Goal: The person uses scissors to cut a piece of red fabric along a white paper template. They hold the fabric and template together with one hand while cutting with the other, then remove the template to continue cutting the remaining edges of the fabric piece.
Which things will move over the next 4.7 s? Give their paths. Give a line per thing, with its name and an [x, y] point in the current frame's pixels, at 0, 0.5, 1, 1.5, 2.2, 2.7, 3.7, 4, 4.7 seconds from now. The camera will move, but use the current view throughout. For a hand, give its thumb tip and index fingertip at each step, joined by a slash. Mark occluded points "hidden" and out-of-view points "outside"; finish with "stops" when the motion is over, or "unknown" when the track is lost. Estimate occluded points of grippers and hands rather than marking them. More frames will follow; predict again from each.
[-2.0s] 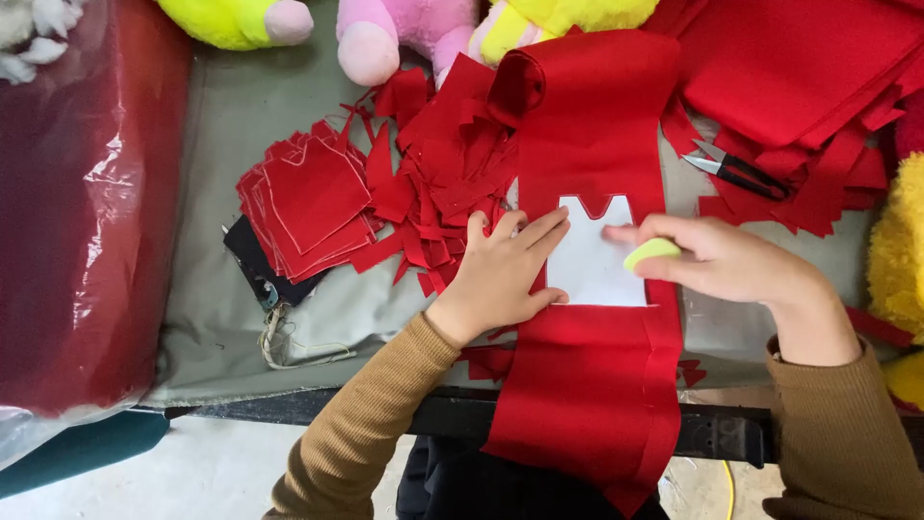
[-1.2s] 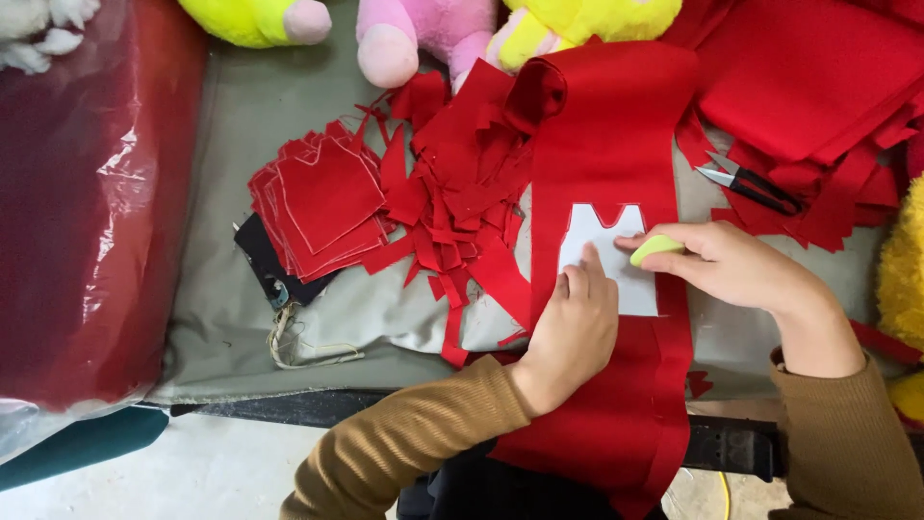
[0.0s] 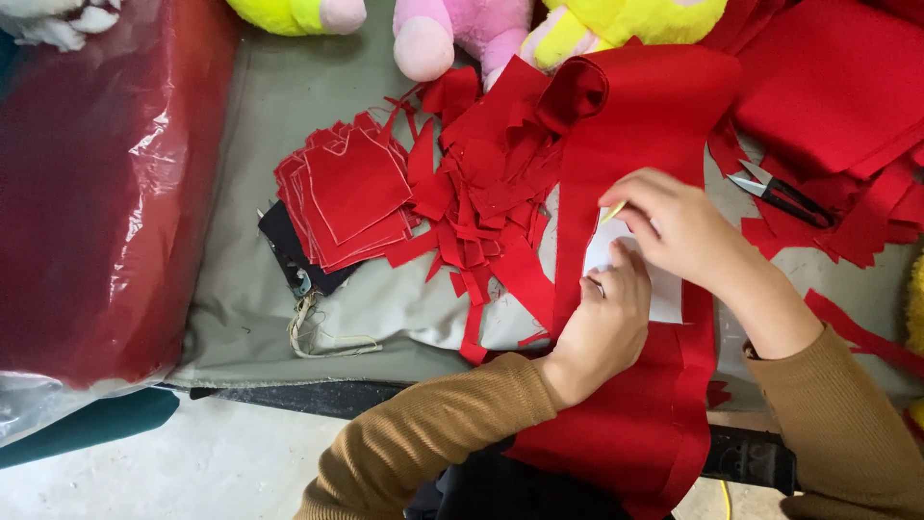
white paper template: [635, 269] [624, 270] [626, 276] [625, 275] [635, 277] [610, 274] [623, 275] [651, 279] [546, 208]
yellow tailor's chalk: [612, 212] [597, 232] [588, 251] [616, 200] [621, 232] [598, 228] [652, 159] [811, 177] [820, 165]
left hand: [639, 301]/[628, 250] [638, 308]/[627, 263] [636, 311]/[624, 279] [636, 301]/[627, 253] [633, 306]/[629, 252] [637, 308]/[629, 257] [638, 301]/[629, 253] [662, 317]/[633, 261] [552, 220]/[520, 200]
right hand: [626, 213]/[607, 206] [610, 222]/[604, 233] [595, 245]/[595, 258] [641, 198]/[614, 199] [632, 222]/[625, 228] [609, 217]/[604, 226] [664, 153]/[658, 153] [828, 174]/[848, 161] [788, 220]/[811, 178]

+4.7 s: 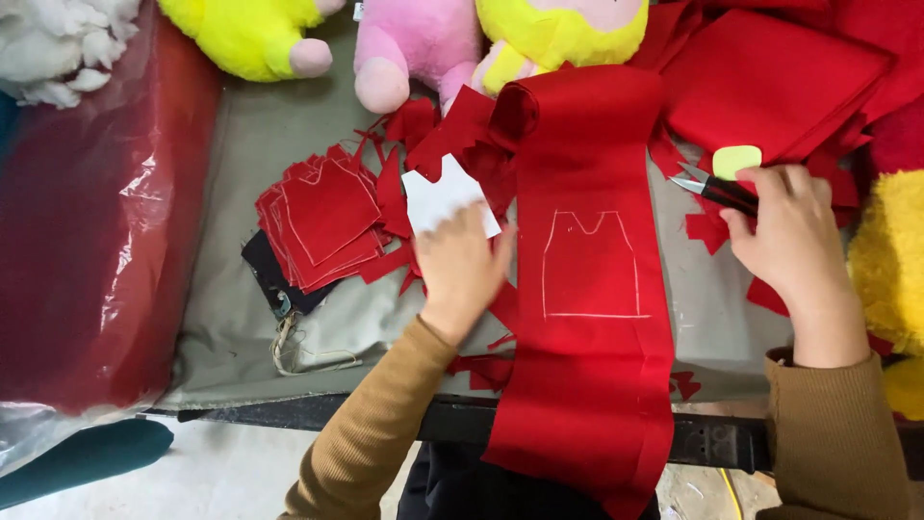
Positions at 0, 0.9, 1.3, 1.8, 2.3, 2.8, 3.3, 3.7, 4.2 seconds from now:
white paper template: [448, 199] [474, 200] stops
black-handled scissors: [719, 192] [722, 199] [594, 306] [597, 305] [627, 252] [642, 229] [683, 191] [666, 211] [669, 202]
long red fabric strip: [589, 282] [596, 271] [591, 244] [574, 225] [568, 206] [567, 204] [591, 198] [572, 185] [566, 188]
left hand: [511, 227]/[480, 210] [540, 242]/[516, 277] [521, 192]/[532, 200] [508, 165]/[511, 160] [524, 202]/[518, 191] [590, 218]/[570, 203] [581, 240]/[578, 227] [578, 222]/[580, 207] [604, 232]/[584, 234]
right hand: [732, 214]/[746, 174] [725, 194]/[673, 216] [590, 299]/[554, 322] [588, 299]/[567, 323] [620, 256]/[594, 265] [632, 237]/[610, 254] [656, 225]/[645, 216] [645, 220]/[615, 210] [622, 230]/[619, 214]

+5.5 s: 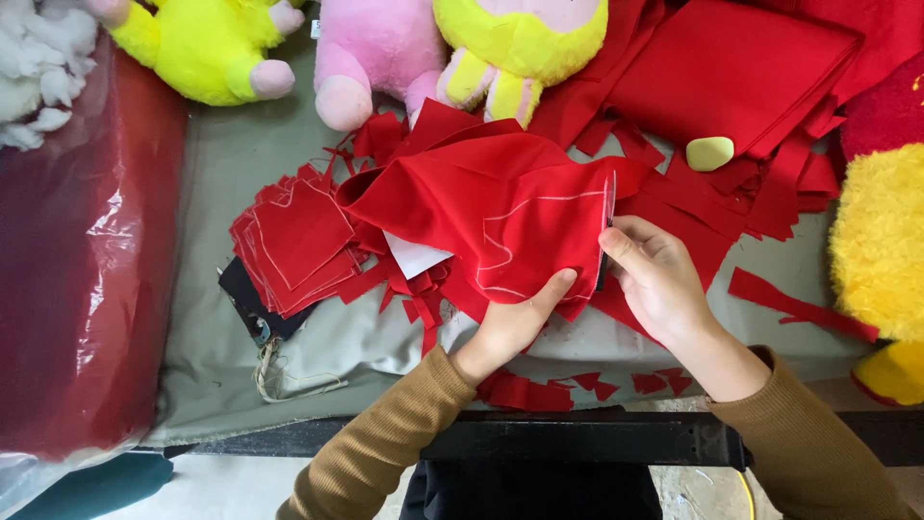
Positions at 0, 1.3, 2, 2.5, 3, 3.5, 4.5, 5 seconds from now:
black-handled scissors: [608, 228] [605, 235] [603, 233] [604, 234] [619, 225] [615, 233] [607, 230] [586, 241]
long red fabric strip: [508, 214] [508, 214] [509, 212] [508, 213] [511, 214] [509, 214] [483, 192] [483, 199]
left hand: [584, 253]/[554, 243] [583, 255]/[551, 250] [579, 253]/[550, 246] [579, 256]/[549, 251] [585, 276]/[560, 258] [583, 270]/[556, 254] [496, 224]/[495, 236] [531, 242]/[497, 214]
right hand: [597, 227]/[587, 225] [593, 230]/[592, 230] [589, 236]/[581, 229] [601, 229]/[585, 236] [609, 218]/[598, 230] [612, 225]/[601, 234] [615, 241]/[597, 232] [596, 253]/[571, 251]

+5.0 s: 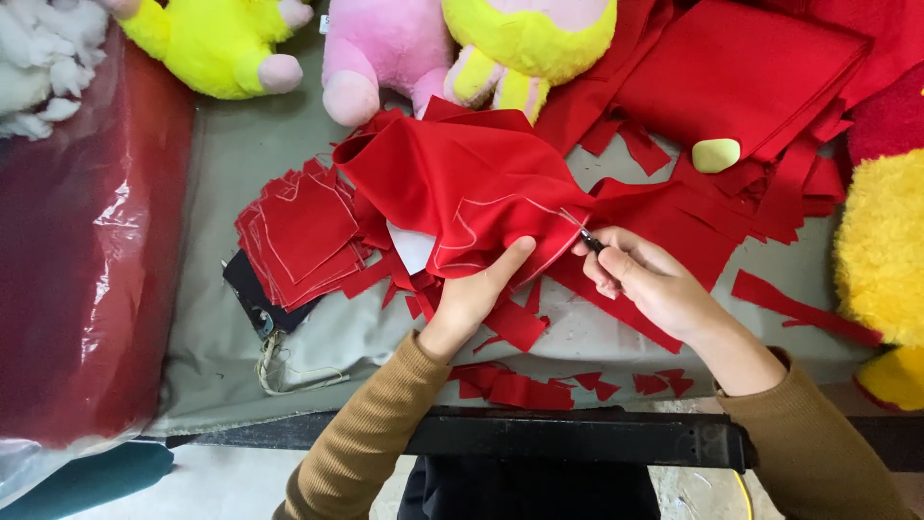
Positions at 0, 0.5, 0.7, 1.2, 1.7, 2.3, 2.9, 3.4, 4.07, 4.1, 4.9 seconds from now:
black-handled scissors: [591, 240] [594, 244] [593, 244] [594, 244] [593, 244] [593, 244] [601, 242] [580, 261] [571, 263] stops
left hand: [536, 239]/[501, 211] [542, 245]/[506, 213] [542, 245]/[504, 214] [542, 246]/[509, 214] [546, 249]/[516, 217] [552, 252]/[519, 221] [519, 249]/[501, 202] [531, 251]/[515, 213] [530, 246]/[507, 214] stops
right hand: [600, 252]/[575, 249] [607, 252]/[585, 259] [606, 253]/[587, 261] [606, 254]/[588, 263] [604, 255]/[586, 263] [605, 254]/[589, 265] [612, 251]/[590, 259] [591, 269]/[592, 284] [580, 273]/[582, 290] [581, 273]/[581, 290] [583, 272]/[571, 279]

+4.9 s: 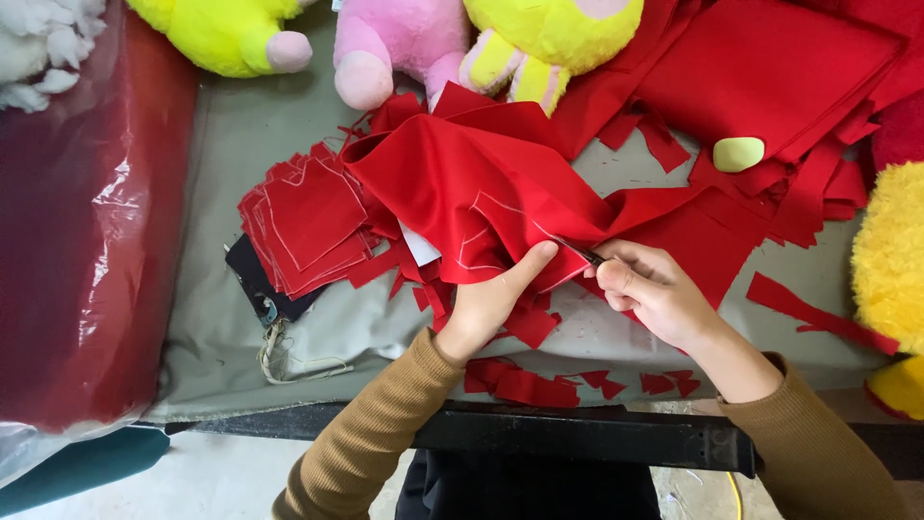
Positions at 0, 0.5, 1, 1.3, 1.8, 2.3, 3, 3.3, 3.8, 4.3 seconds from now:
left hand: [551, 243]/[524, 208] [556, 246]/[530, 214] [555, 241]/[529, 212] [557, 241]/[529, 213] [560, 250]/[535, 222] [567, 253]/[540, 223] [575, 258]/[546, 226] [578, 257]/[548, 225] [581, 259]/[553, 228] [527, 231]/[518, 214]
right hand: [599, 270]/[585, 277] [600, 269]/[603, 284] [595, 270]/[598, 284] [596, 270]/[587, 277] [598, 271]/[588, 272] [594, 272]/[589, 277] [598, 268]/[587, 270] [595, 265]/[583, 267] [592, 264]/[588, 275] [607, 259]/[598, 272]

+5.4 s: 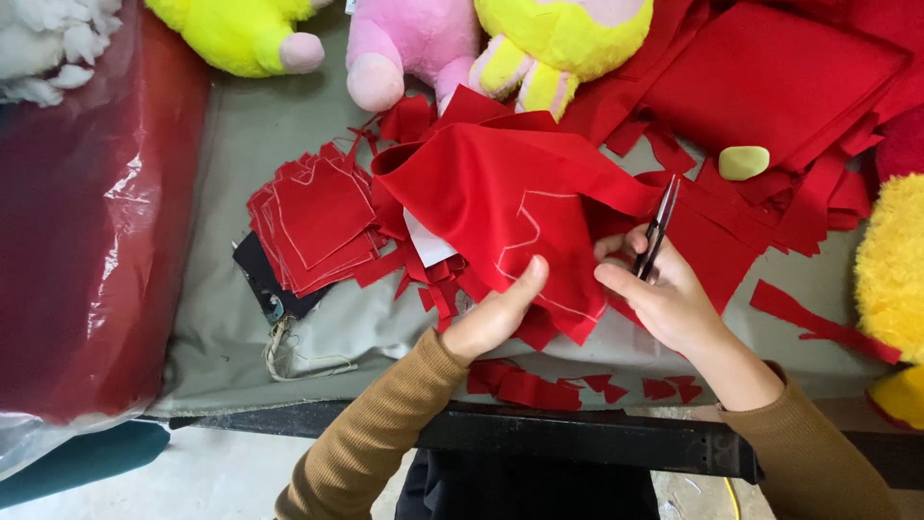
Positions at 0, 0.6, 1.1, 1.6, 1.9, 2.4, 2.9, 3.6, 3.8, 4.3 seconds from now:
black-handled scissors: [657, 231] [774, 197] [624, 267] [607, 251] [589, 251] [579, 240] [683, 224] [729, 192] [739, 161] [589, 265]
long red fabric strip: [520, 205] [558, 188] [528, 192] [520, 200] [518, 202] [517, 206] [507, 193] [591, 186] [584, 195] [564, 198]
left hand: [577, 229]/[576, 238] [550, 242]/[555, 242] [527, 235]/[515, 211] [541, 230]/[520, 205] [535, 235]/[517, 210] [556, 245]/[527, 220] [530, 243]/[519, 255] [563, 221]/[553, 208] [567, 237]/[567, 210] [502, 173]/[521, 176]
right hand: [601, 266]/[634, 248] [690, 217]/[727, 216] [589, 289]/[613, 282] [626, 264]/[605, 261] [615, 256]/[596, 269] [600, 244]/[597, 265] [670, 233]/[667, 223] [673, 188]/[717, 209] [713, 178]/[744, 190] [597, 290]/[584, 294]

